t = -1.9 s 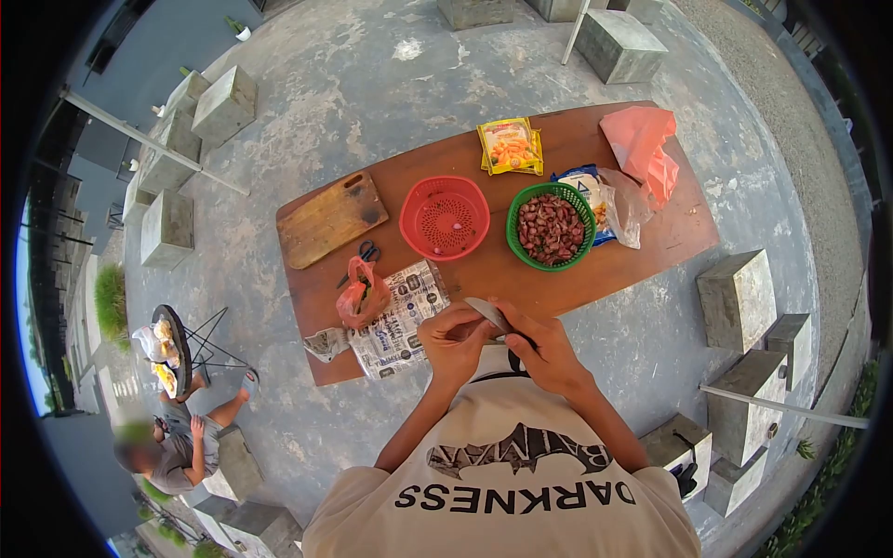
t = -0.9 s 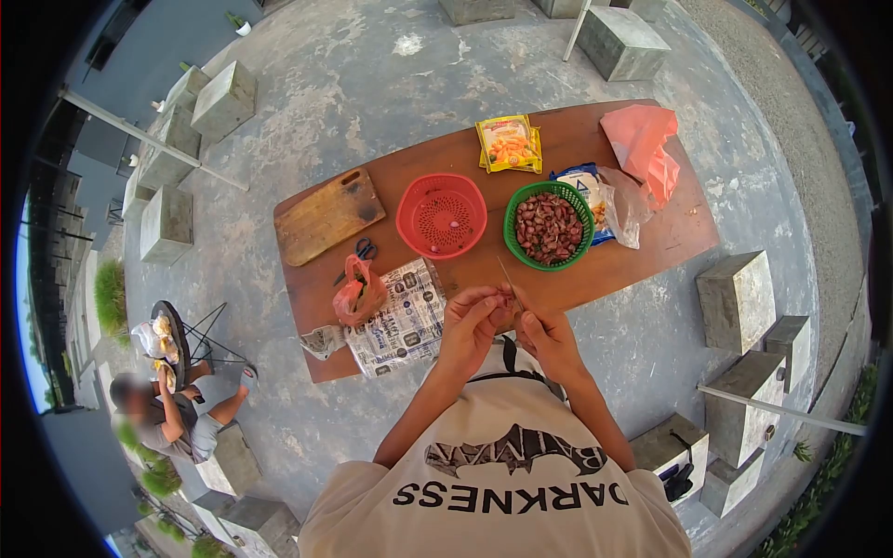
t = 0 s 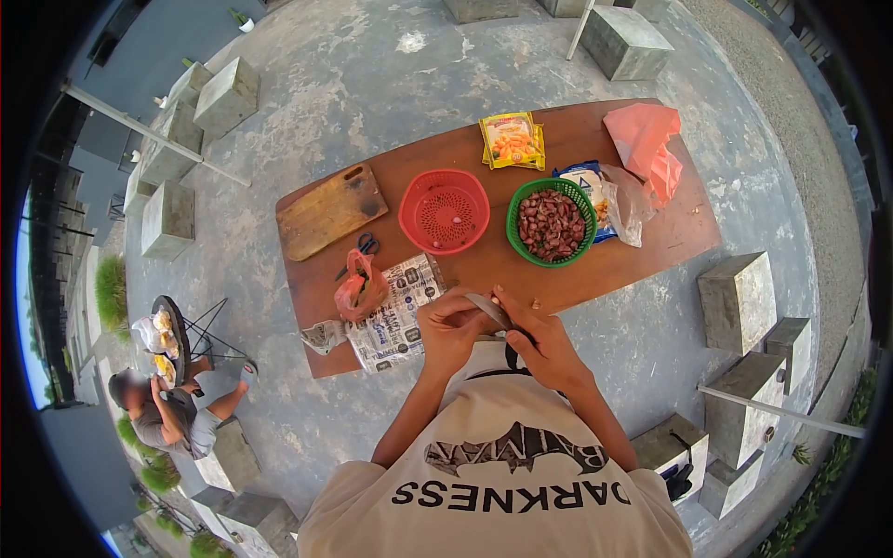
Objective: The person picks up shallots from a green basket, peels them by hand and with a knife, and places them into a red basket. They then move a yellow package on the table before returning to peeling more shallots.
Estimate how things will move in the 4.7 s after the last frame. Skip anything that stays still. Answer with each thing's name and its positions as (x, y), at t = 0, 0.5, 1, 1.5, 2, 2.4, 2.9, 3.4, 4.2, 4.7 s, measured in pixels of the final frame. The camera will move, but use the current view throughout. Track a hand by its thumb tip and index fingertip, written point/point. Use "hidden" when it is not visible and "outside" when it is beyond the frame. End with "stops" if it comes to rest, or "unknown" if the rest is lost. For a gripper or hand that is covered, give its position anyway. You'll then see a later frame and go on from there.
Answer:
kitchen knife: (502, 318) (513, 300) (518, 288) (508, 311) (497, 319) (501, 316) (528, 288) (507, 302) (510, 309) (531, 301)
small shallot: (481, 310) (498, 290) (502, 283) (489, 296) (483, 313) (493, 317) (500, 298) (485, 300) (496, 305) (507, 294)
left hand: (491, 315)/(490, 299) (497, 299)/(495, 282) (499, 290)/(502, 272) (493, 305)/(484, 288) (489, 315)/(490, 306) (493, 322)/(489, 313) (485, 299)/(485, 288) (493, 301)/(491, 291) (504, 312)/(501, 295) (504, 305)/(502, 289)
right hand: (509, 332)/(502, 288) (521, 313)/(507, 284) (526, 305)/(512, 277) (512, 321)/(513, 271) (507, 336)/(504, 284) (508, 335)/(500, 294) (530, 303)/(512, 278) (517, 322)/(514, 273) (518, 329)/(516, 276) (532, 317)/(523, 279)

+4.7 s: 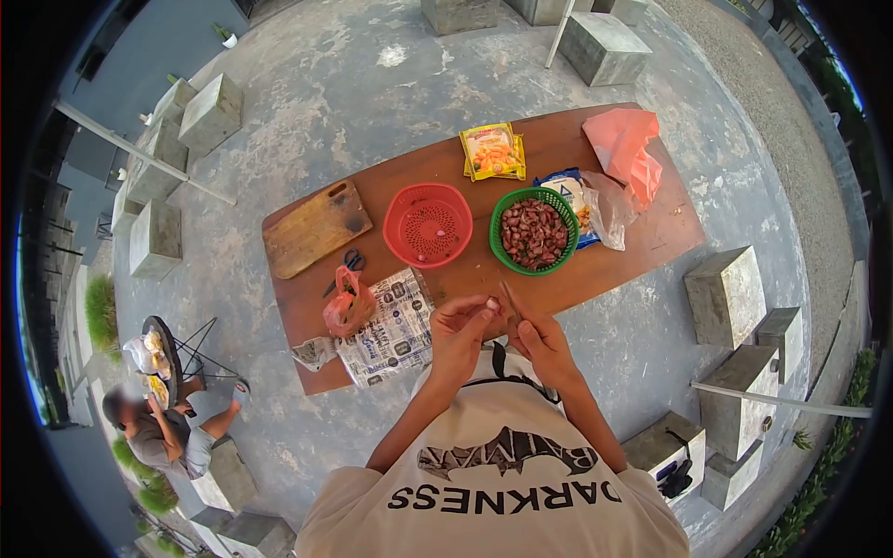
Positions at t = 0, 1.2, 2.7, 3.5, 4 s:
kitchen knife: (515, 310) (512, 318) (507, 309) (495, 303) (516, 293)
small shallot: (491, 304) (488, 306) (489, 294) (474, 300) (450, 256)
left hand: (489, 315)/(485, 300) (485, 317)/(484, 297) (476, 299)/(487, 283) (474, 304)/(477, 292) (443, 258)/(450, 247)

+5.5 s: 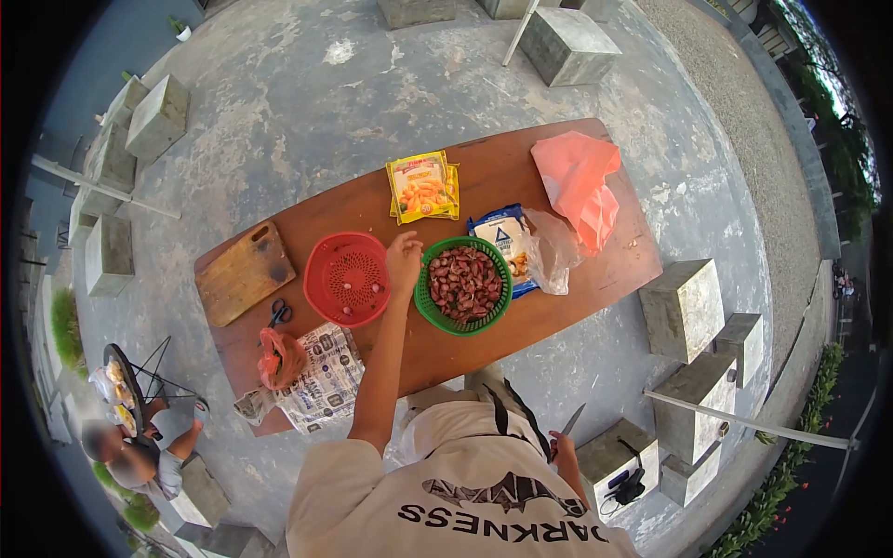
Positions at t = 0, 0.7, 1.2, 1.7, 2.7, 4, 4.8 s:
kitchen knife: (569, 425) (597, 369) (570, 384) (544, 377) (462, 363) (413, 395) (434, 380)
green basket of shallots: (463, 285) (463, 285) (461, 289) (440, 331) (434, 349) stops
yellow packet: (420, 184) (467, 180) (493, 182) stops
small shallot: hidden hidden hidden hidden (435, 372) (419, 409) (423, 391)
left hand: (416, 248)/(416, 239) (450, 208)/(441, 208) (468, 287)/(455, 266) (441, 350)/(427, 334) (429, 380)/(433, 367) (419, 411)/(421, 399) (419, 399)/(424, 386)
right hand: (553, 433)/(549, 432) (587, 382)/(583, 384) (564, 400)/(565, 404) (537, 396)/(533, 397) (469, 383)/(457, 371) (430, 429)/(432, 399) (442, 410)/(435, 386)

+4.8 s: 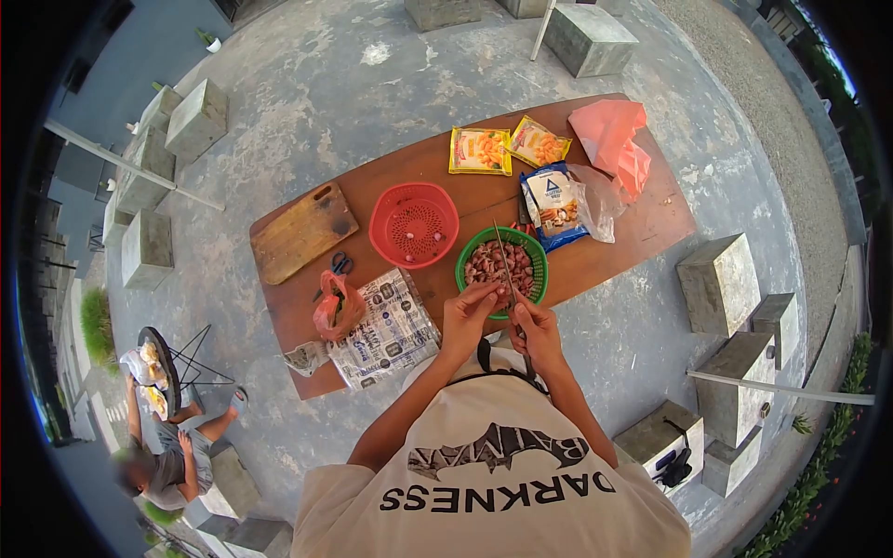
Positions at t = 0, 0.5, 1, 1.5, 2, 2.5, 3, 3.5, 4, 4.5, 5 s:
kitchen knife: (509, 279) (531, 280) (484, 294) (496, 299) (493, 295) (505, 286) (502, 304) (499, 285) (507, 286) (530, 276) (496, 308)
small shallot: (500, 289) (483, 288) (484, 303) (491, 296) (492, 301) (496, 299) (495, 299) (493, 294) (495, 296) (492, 294) (490, 309)
left hand: (495, 298)/(500, 284) (475, 293)/(480, 281) (485, 302)/(489, 287) (489, 306)/(491, 292) (492, 306)/(494, 294) (494, 306)/(495, 292) (490, 305)/(491, 291) (491, 300)/(493, 285) (488, 301)/(495, 288) (484, 303)/(487, 286) (494, 316)/(492, 302)
right hand: (519, 307)/(509, 290) (537, 301)/(531, 285) (504, 325)/(505, 293) (507, 326)/(504, 298) (508, 326)/(506, 299) (517, 319)/(508, 298) (509, 321)/(503, 297) (513, 318)/(502, 297) (520, 317)/(511, 296) (538, 303)/(531, 282) (509, 332)/(504, 301)

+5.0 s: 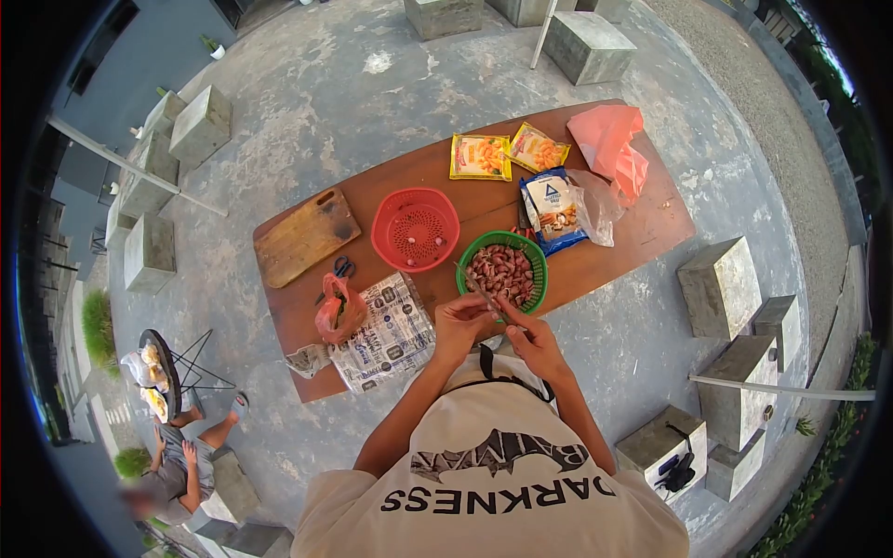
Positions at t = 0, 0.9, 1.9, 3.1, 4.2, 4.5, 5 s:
kitchen knife: (495, 307) (504, 320) (501, 314) (518, 289) (550, 300) (551, 291) (546, 267)
small shallot: (490, 308) (490, 306) (489, 304) (471, 286) (440, 242) stops
plump purple shallot: hidden hidden hidden hidden hidden (545, 290) (526, 297)
left hand: (493, 315)/(491, 301) (489, 318)/(485, 301) (487, 313)/(489, 297) (463, 289)/(470, 277) (499, 308)/(492, 301) (507, 294)/(505, 283) (514, 304)/(513, 293)
right hand: (508, 330)/(503, 300) (505, 331)/(498, 301) (507, 326)/(500, 298) (525, 315)/(530, 286) (556, 300)/(555, 280) (542, 301)/(545, 289) (534, 297)/(528, 294)

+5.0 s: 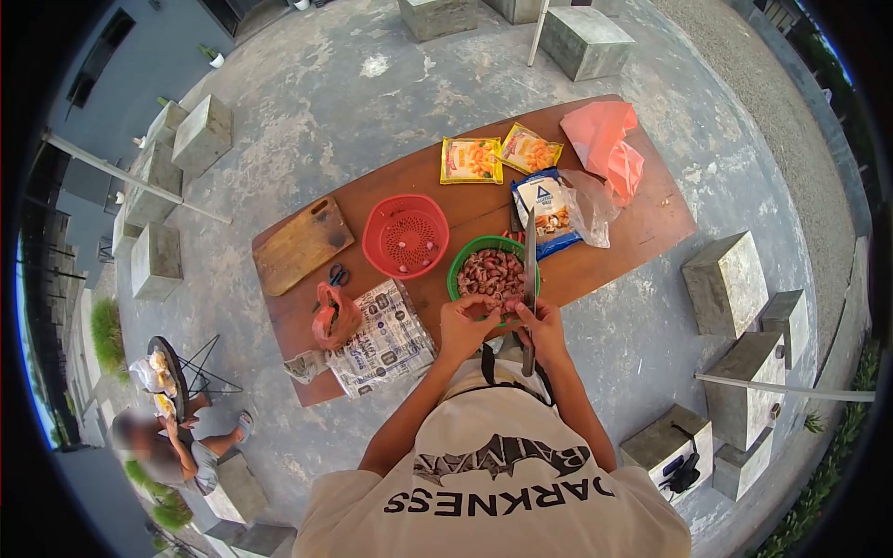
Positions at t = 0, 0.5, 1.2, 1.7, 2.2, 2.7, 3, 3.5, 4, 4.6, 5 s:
kitchen knife: (529, 275) (532, 293) (551, 322) (603, 309) (610, 304) (601, 289) (541, 279) (511, 312) (534, 330) (527, 280) (528, 293)
plump purple shallot: (509, 306) (524, 317) (557, 335) (599, 332) (597, 317) (557, 325) (525, 328) (506, 321) (518, 319) (526, 293) (507, 290)
left hand: (497, 312)/(496, 301) (518, 319)/(523, 307) (555, 338)/(554, 321) (599, 333)/(600, 319) (590, 319)/(598, 305) (554, 331)/(557, 310) (524, 330)/(521, 311) (515, 325)/(510, 306) (516, 330)/(516, 312) (524, 301)/(523, 285) (499, 294)/(504, 278)
right hand: (516, 306)/(511, 303) (527, 323)/(526, 310) (568, 353)/(571, 314) (606, 349)/(611, 318) (618, 338)/(604, 315) (609, 312)/(589, 297) (553, 297)/(555, 274) (531, 341)/(530, 303) (532, 349)/(527, 312) (540, 316)/(539, 277) (533, 319)/(528, 280)

